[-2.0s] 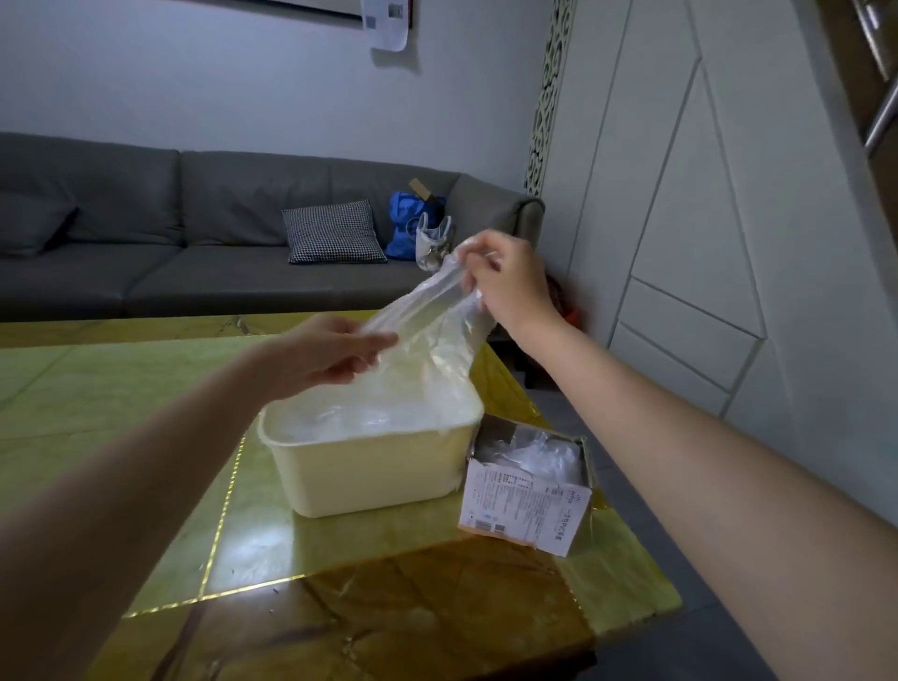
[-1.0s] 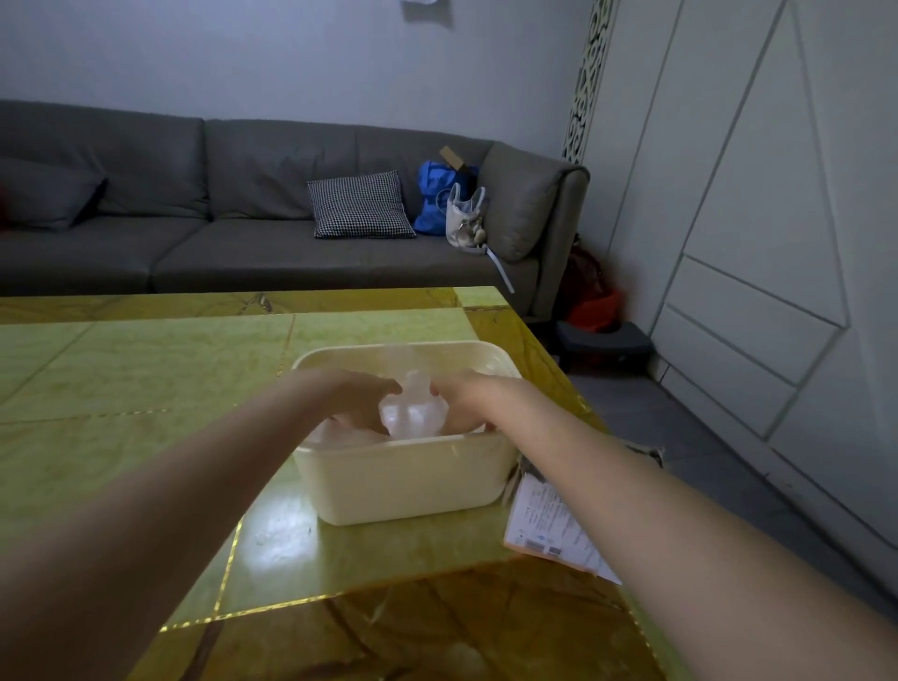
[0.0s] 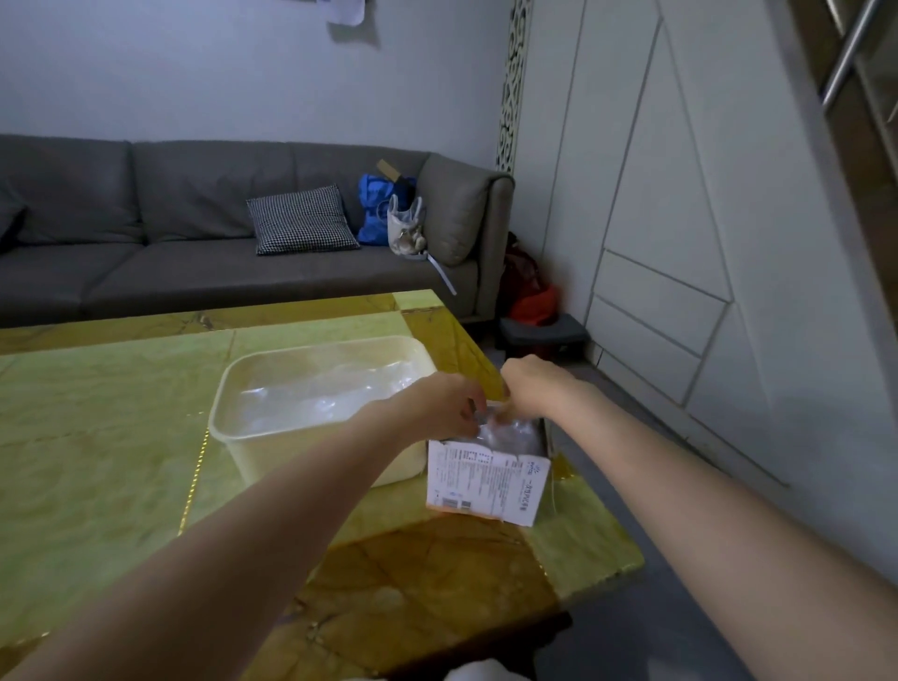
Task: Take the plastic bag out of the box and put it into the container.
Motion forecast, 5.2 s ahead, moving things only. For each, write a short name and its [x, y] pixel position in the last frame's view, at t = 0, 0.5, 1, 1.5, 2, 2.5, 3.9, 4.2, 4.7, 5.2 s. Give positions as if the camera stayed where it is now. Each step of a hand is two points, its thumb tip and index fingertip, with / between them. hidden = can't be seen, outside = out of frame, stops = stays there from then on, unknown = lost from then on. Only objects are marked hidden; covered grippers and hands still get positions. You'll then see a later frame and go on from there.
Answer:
clear plastic bag: [502, 428] [470, 391] [445, 342] [410, 299] [322, 365] [342, 395] [316, 394] hidden hidden hidden
clear plastic bag: hidden hidden hidden hidden hidden hidden [497, 411] [469, 389] [429, 328] [307, 360]
left hand: [476, 424]/[481, 408] [459, 368]/[452, 388] [412, 281]/[423, 313] [369, 286]/[371, 306] [317, 345]/[323, 306] [320, 428]/[341, 361] [468, 396]/[465, 401] [435, 337]/[442, 351] [393, 322]/[402, 330] [217, 286]/[198, 294]
right hand: [489, 422]/[515, 410] [468, 346]/[472, 386] [467, 304]/[464, 369] [469, 260]/[464, 285] [385, 314]/[383, 335] [345, 385]/[349, 351] [479, 364]/[500, 387] [477, 393]/[491, 419] [448, 296]/[457, 319] [398, 310]/[402, 334]

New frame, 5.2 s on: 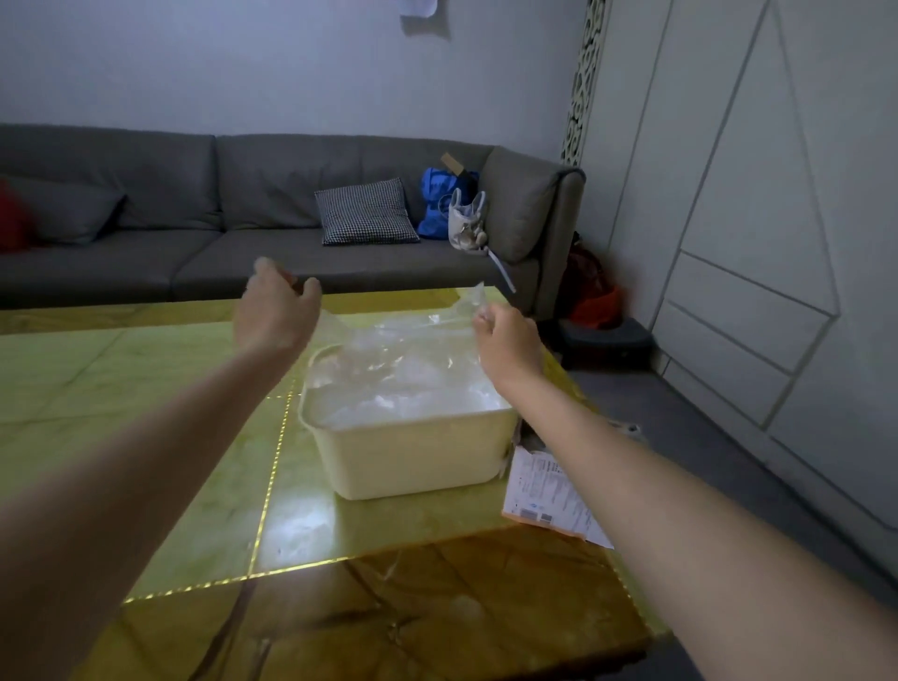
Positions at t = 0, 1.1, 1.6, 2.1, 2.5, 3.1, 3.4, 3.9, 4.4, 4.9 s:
clear plastic bag: [407, 358] [394, 398] [394, 398] hidden hidden hidden hidden hidden hidden hidden
clear plastic bag: hidden hidden hidden [581, 423] [548, 408] [537, 326] [513, 293] [418, 305] [419, 388] [414, 410]
left hand: [309, 277]/[289, 284] [376, 357]/[374, 354] [547, 420]/[554, 428] [545, 402]/[538, 406] [534, 368]/[522, 375] [468, 291]/[475, 308] [410, 302]/[420, 320] [387, 303]/[384, 320] [388, 423]/[411, 363] [376, 435]/[403, 383]
right hand: [481, 309]/[484, 334] [437, 396]/[447, 359] [579, 456]/[581, 449] [572, 358]/[566, 363] [552, 406]/[550, 432] [574, 287]/[550, 333] [580, 251]/[577, 285] [462, 237]/[454, 248] [478, 354]/[470, 345] [454, 416]/[447, 402]

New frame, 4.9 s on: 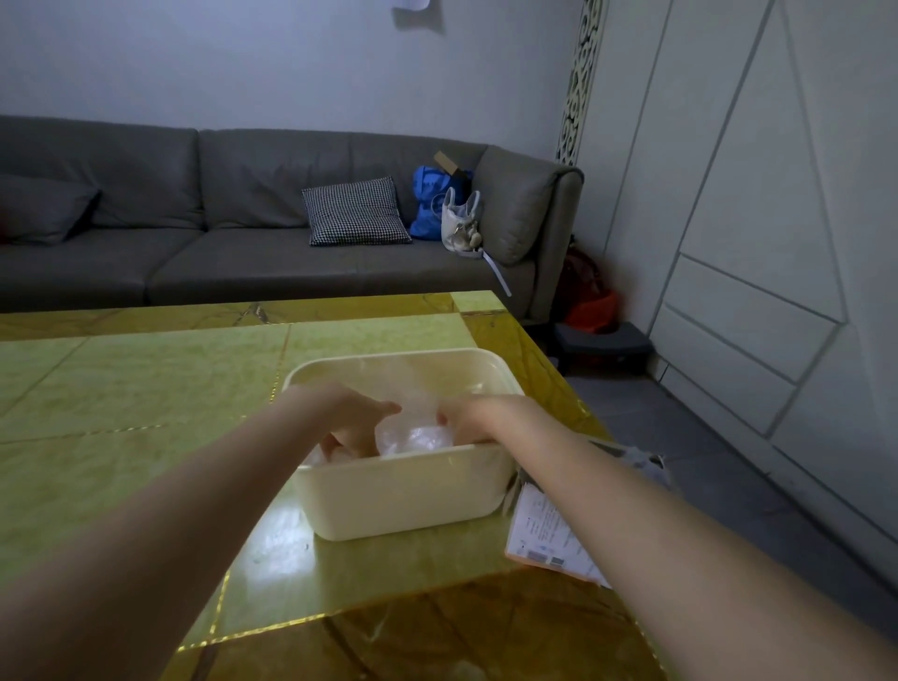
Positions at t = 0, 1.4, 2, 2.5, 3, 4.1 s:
clear plastic bag: hidden [562, 393] [558, 369] [499, 315] [415, 412] [445, 429]
left hand: [368, 463]/[399, 400] [514, 329]/[510, 327] [470, 314]/[426, 288] [439, 330]/[437, 347] [380, 417]/[393, 358] [489, 395]/[501, 398]
right hand: [457, 441]/[448, 423] [567, 393]/[577, 409] [599, 298]/[563, 300] [552, 227]/[518, 221] [467, 371]/[439, 354] [550, 421]/[565, 427]

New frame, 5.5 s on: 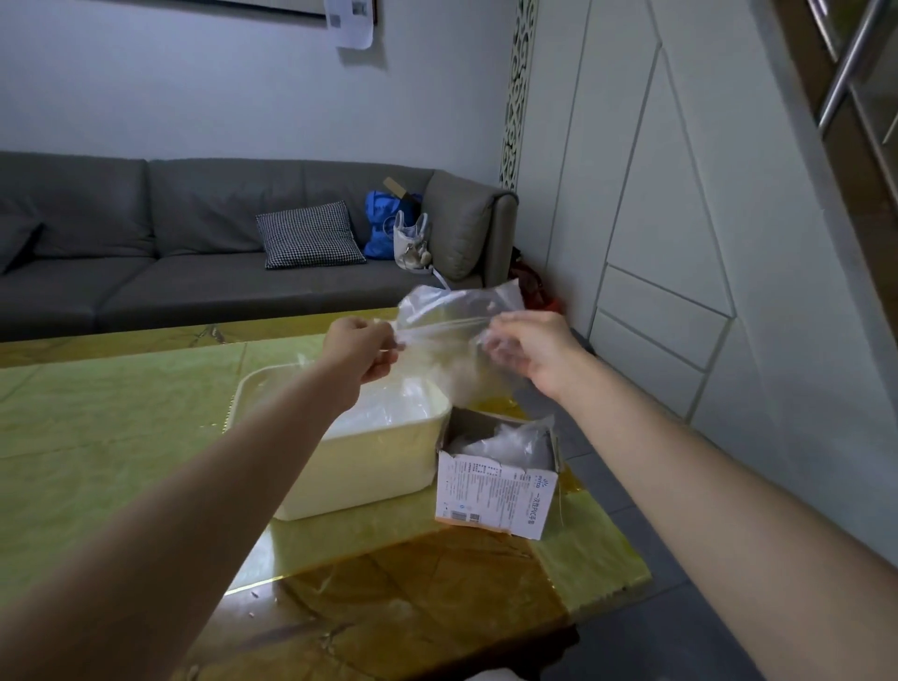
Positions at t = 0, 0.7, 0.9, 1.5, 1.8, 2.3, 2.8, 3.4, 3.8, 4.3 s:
clear plastic bag: [456, 337] [317, 351] [314, 380] [322, 404] [311, 409] [311, 409] hidden hidden hidden hidden
clear plastic bag: hidden hidden hidden hidden hidden hidden [503, 439] [474, 393] [448, 371] [368, 357]
left hand: [391, 333]/[396, 334] [284, 343]/[271, 364] [274, 340]/[268, 322] [313, 446]/[333, 391] [302, 404]/[321, 387] [463, 403]/[471, 407] [464, 422]/[472, 428] [432, 349]/[430, 355] [408, 340]/[411, 347] [332, 325]/[331, 333]
right hand: [491, 329]/[490, 323] [398, 302]/[399, 303] [400, 346]/[401, 351] [379, 433]/[376, 403] [375, 417]/[378, 389] [490, 448]/[502, 437] [485, 416]/[495, 424] [482, 376]/[485, 420] [459, 329]/[468, 368] [417, 327]/[426, 308]

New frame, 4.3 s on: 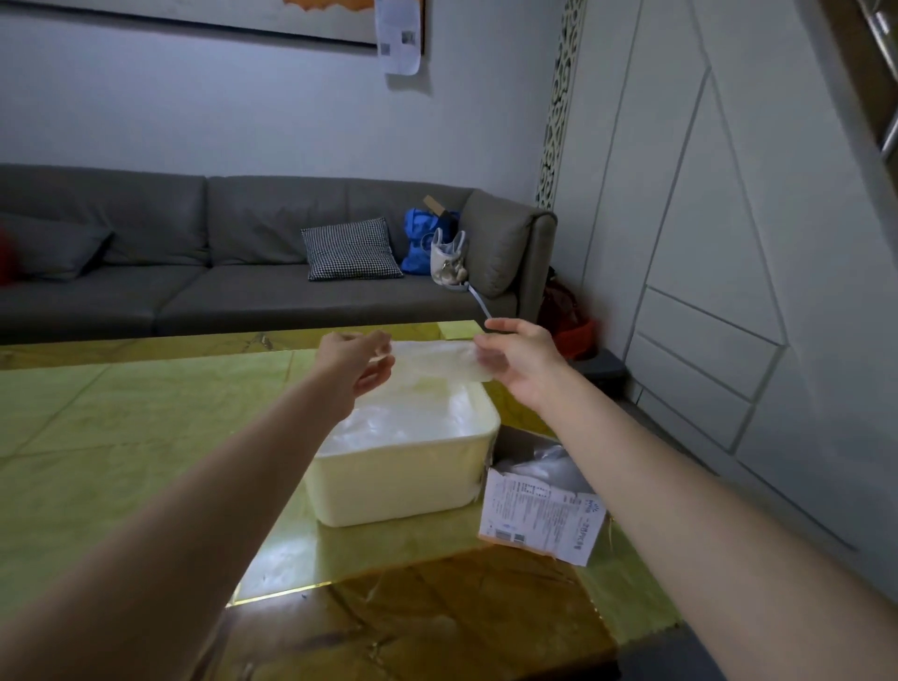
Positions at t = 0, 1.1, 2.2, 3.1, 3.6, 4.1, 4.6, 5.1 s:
clear plastic bag: [428, 372] [410, 428] [383, 422] hidden hidden hidden hidden hidden
clear plastic bag: hidden hidden [563, 457] [509, 364] [439, 339] [426, 345] [409, 415] [405, 417]
left hand: [392, 340]/[391, 347] [379, 443]/[401, 446] [512, 430]/[516, 436] [442, 327]/[446, 334] [363, 334]/[360, 340] [402, 347]/[400, 360] [384, 427]/[399, 431] [379, 370]/[377, 380]
right hand: [473, 345]/[482, 326] [442, 433]/[438, 428] [528, 417]/[527, 409] [522, 325]/[522, 334] [522, 317]/[505, 313] [464, 296]/[439, 284] [449, 402]/[423, 384] [474, 376]/[473, 368]

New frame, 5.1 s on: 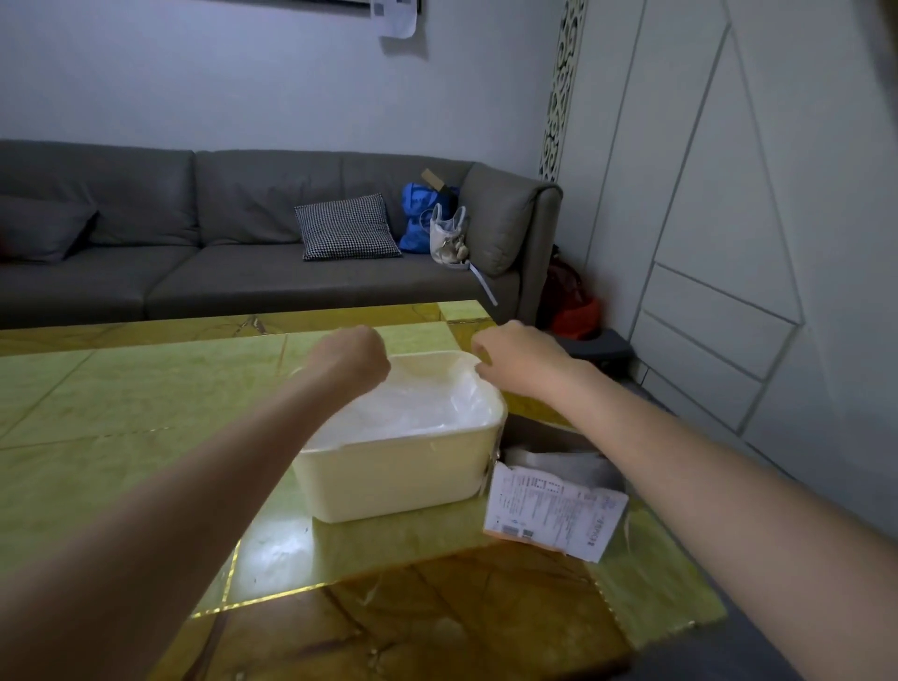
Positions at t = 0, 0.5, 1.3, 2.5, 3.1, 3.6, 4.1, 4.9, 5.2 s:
clear plastic bag: hidden hidden [532, 395] [397, 387] [388, 410] [388, 410] hidden hidden hidden
clear plastic bag: hidden hidden hidden hidden hidden hidden [557, 427] [467, 306] [417, 363]
left hand: [375, 355]/[374, 366] [534, 441]/[532, 461] [468, 362]/[482, 374] [371, 401]/[389, 380] [369, 375]/[380, 373] [538, 443]/[539, 445] [538, 397]/[525, 401] [380, 286]/[371, 296] [435, 284]/[441, 308]
right hand: [478, 361]/[477, 352] [560, 458]/[562, 457] [537, 376]/[537, 417] [451, 392]/[438, 371] [427, 396]/[423, 392] [571, 470]/[575, 466] [531, 379]/[545, 372] [531, 273]/[526, 279] [404, 290]/[407, 284]

